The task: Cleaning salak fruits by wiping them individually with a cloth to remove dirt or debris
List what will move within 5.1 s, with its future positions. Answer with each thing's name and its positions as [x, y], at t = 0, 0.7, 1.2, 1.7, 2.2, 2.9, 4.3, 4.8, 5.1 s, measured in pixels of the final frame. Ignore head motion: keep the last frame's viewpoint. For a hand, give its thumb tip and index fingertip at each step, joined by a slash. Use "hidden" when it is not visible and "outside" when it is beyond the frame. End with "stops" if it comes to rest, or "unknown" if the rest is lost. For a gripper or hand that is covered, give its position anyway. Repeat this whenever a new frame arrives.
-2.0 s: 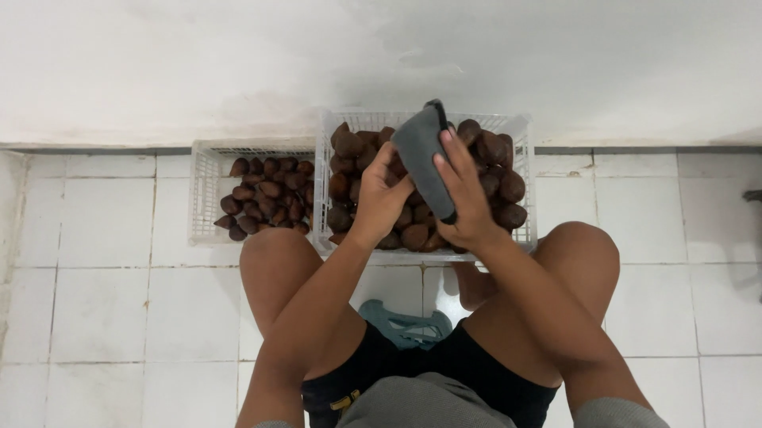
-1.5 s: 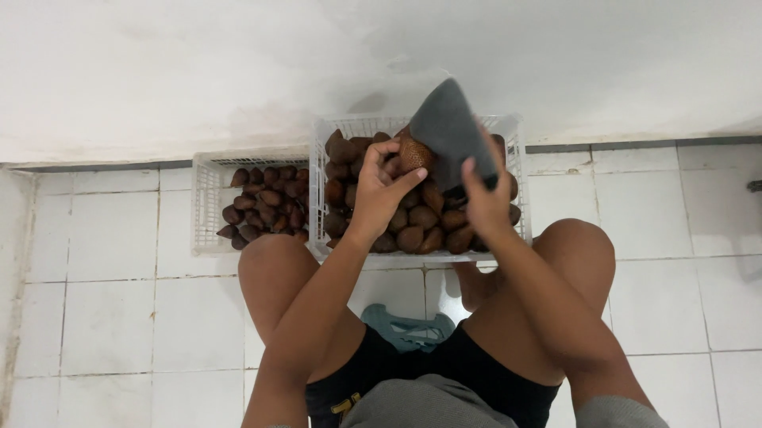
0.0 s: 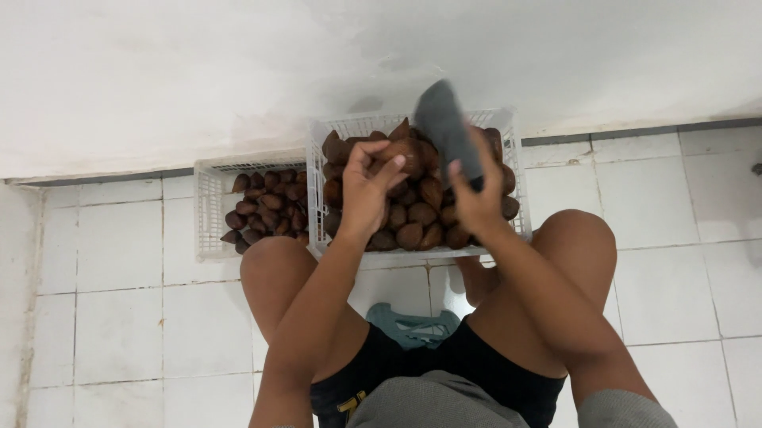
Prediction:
gray cloth with black trim: [445, 128] [403, 159] [429, 151] [406, 147] [429, 143] [433, 164] [409, 154] [456, 132] [419, 142]
brown salak fruit: [402, 156] [381, 173] [413, 170] [390, 171] [412, 167] [419, 177] [386, 173] [412, 155] [403, 168]
left hand: [401, 158]/[390, 146] [404, 170]/[396, 164] [425, 179]/[412, 167] [403, 168]/[391, 157] [417, 175]/[419, 147] [409, 168]/[416, 166] [408, 169]/[404, 154] [412, 171]/[398, 138] [419, 178]/[408, 152]
right hand: [455, 159]/[463, 123] [405, 192]/[411, 146] [436, 149]/[433, 153] [414, 177]/[419, 134] [439, 162]/[439, 135] [431, 152]/[428, 149] [409, 188]/[413, 145] [471, 136]/[480, 136] [426, 167]/[429, 128]

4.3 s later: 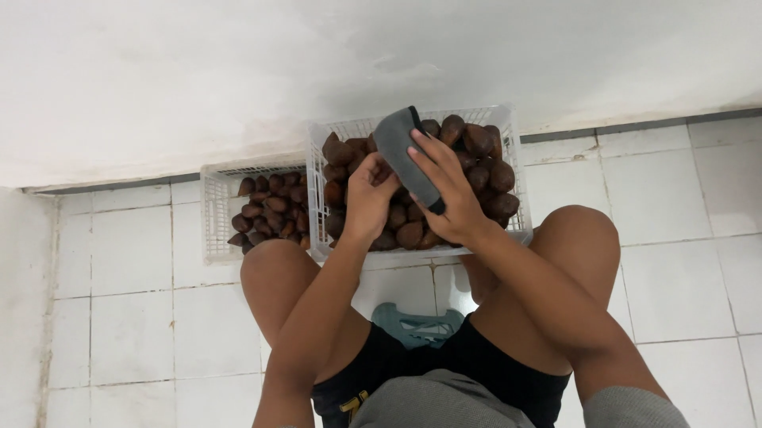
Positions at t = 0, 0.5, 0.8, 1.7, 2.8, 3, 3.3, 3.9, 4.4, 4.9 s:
gray cloth with black trim: [405, 155] [454, 131] [415, 142] [440, 153] [427, 148] [396, 156] [434, 146] [463, 139] [438, 141] [450, 146]
brown salak fruit: [385, 174] [410, 156] [401, 169] [408, 166] [395, 168] [397, 166] [401, 163] [415, 171] [404, 171] [400, 180]
left hand: [406, 169]/[403, 154] [410, 171]/[396, 139] [417, 178]/[406, 152] [407, 163]/[413, 146] [395, 164]/[395, 147] [400, 169]/[403, 150] [391, 159]/[397, 144] [404, 170]/[409, 144] [393, 165]/[401, 146] [406, 170]/[413, 162]
right hand: [406, 188]/[408, 145] [469, 135]/[479, 134] [423, 167]/[425, 128] [447, 187]/[453, 138] [434, 171]/[447, 147] [401, 179]/[407, 136] [443, 168]/[452, 139] [498, 140]/[487, 127] [448, 145]/[456, 144] [475, 140]/[473, 136]

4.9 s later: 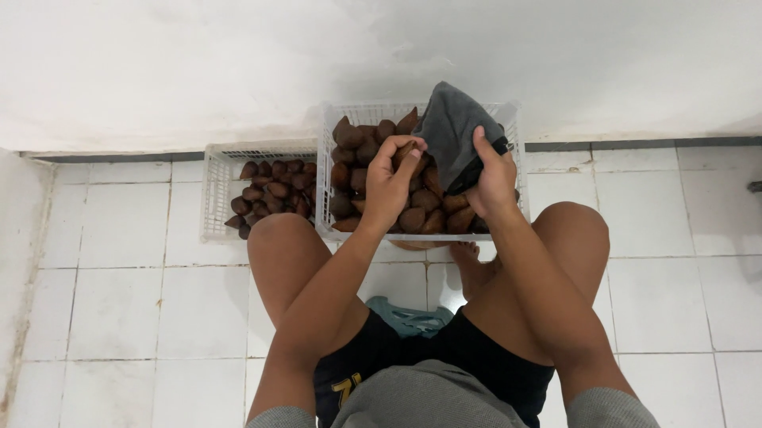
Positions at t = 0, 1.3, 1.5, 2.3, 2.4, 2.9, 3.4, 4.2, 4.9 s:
gray cloth with black trim: [457, 133] [460, 130] [461, 131] [416, 151] [397, 160] [255, 209] [281, 243] [272, 214] [258, 166]
brown salak fruit: [410, 158] [404, 152] [409, 153] [370, 152] [349, 153] [230, 181] hidden hidden hidden
left hand: [416, 149]/[423, 142] [396, 141]/[404, 131] [403, 144]/[408, 136] [353, 138]/[361, 145] [333, 137]/[343, 137] [198, 169]/[210, 158] [116, 187]/[120, 175] [107, 155]/[134, 156] [155, 144]/[178, 165]
right hand: [483, 127]/[479, 127] [479, 147]/[476, 132] [469, 158]/[483, 127] [436, 150]/[423, 115] [393, 158]/[394, 126] [231, 196]/[236, 165] [267, 219]/[299, 217] [268, 214]/[274, 220] [272, 171]/[265, 142]

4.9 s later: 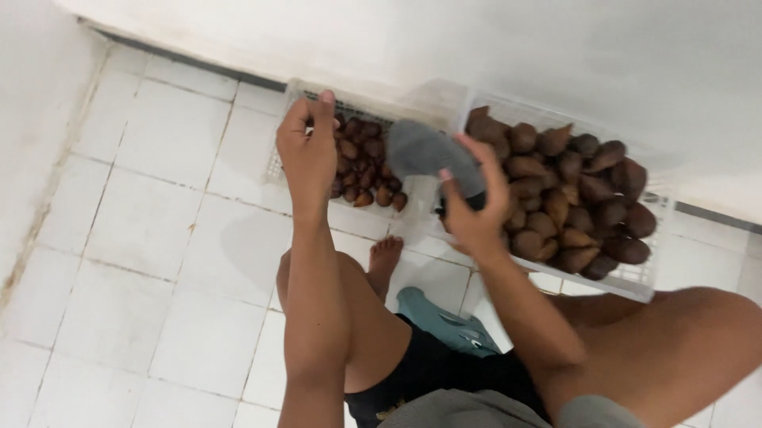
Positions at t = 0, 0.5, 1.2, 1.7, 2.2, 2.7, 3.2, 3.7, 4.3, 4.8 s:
gray cloth with black trim: [431, 157] [725, 150] outside [728, 164] [675, 162] [685, 160] [725, 164] [663, 173] [667, 160] [645, 163]
brown salak fruit: [489, 131] [489, 131] [480, 131] [558, 135] [582, 154] [599, 169] [600, 171] [599, 178] [597, 186] [612, 193]
left hand: [326, 96]/[337, 126] [492, 137]/[486, 132] [464, 139]/[473, 128] [568, 149]/[561, 122] [588, 156]/[589, 136] [591, 174]/[598, 155] [591, 176]/[606, 151] [592, 181]/[605, 170] [599, 193]/[604, 170] [616, 205]/[632, 175]
right hand: [441, 167]/[456, 135] outside outside outside [714, 175]/[711, 154] [705, 174]/[721, 151] [754, 186]/outside [645, 257]/[678, 180] [716, 171]/[684, 173] [688, 156]/[663, 162]

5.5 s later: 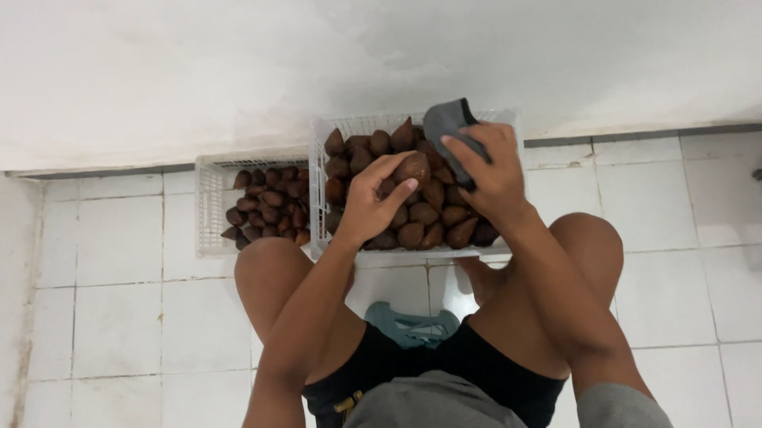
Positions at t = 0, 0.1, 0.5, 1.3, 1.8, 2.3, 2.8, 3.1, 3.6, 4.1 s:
gray cloth with black trim: [449, 131] [432, 150] [470, 147] [449, 173] [459, 171] [465, 170] [411, 149] [458, 136] [456, 145] [436, 155]
brown salak fruit: [412, 170] [404, 171] [414, 180] [421, 176] [422, 173] [418, 170] [405, 173] [410, 162] [411, 163] [401, 155]
left hand: [414, 178]/[417, 150] [413, 178]/[416, 151] [415, 190]/[419, 156] [425, 186]/[425, 154] [426, 184]/[424, 151] [415, 180]/[415, 152] [413, 176]/[407, 157] [413, 171]/[394, 153] [408, 172]/[393, 154] [402, 165]/[384, 151]
right hand: [451, 153]/[442, 137] [439, 182]/[425, 172] [492, 137]/[485, 118] [445, 169]/[448, 159] [456, 161]/[458, 155] [468, 154]/[472, 147] [421, 162]/[416, 138] [475, 135]/[471, 113] [482, 115]/[474, 124] [451, 162]/[449, 139]

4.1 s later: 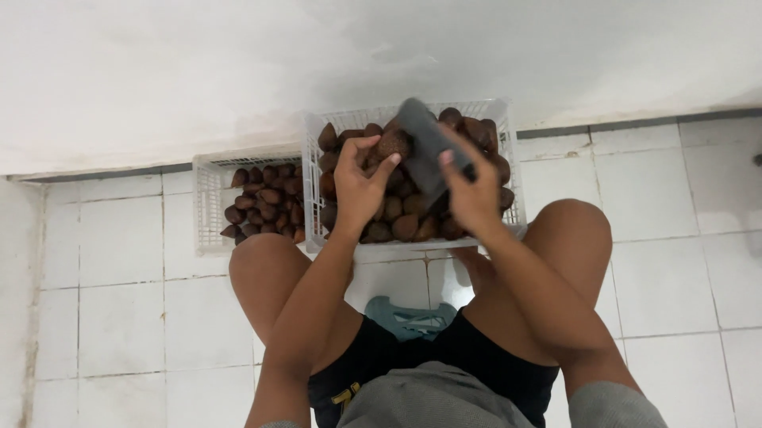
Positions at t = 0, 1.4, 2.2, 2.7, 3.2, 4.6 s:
gray cloth with black trim: [429, 145] [393, 151] [398, 146] [404, 153] [454, 138] [442, 139]
brown salak fruit: [394, 146] hidden hidden hidden [411, 160] [405, 168]
left hand: [395, 156]/[377, 142] [406, 170]/[404, 145] [412, 176]/[406, 182] [406, 172]/[407, 147] [402, 169]/[402, 154] [403, 180]/[410, 145]
right hand: [443, 151]/[442, 128] [390, 185]/[387, 150] [406, 163]/[400, 137] [432, 218]/[407, 152] [479, 113]/[469, 119] [457, 164]/[453, 132]

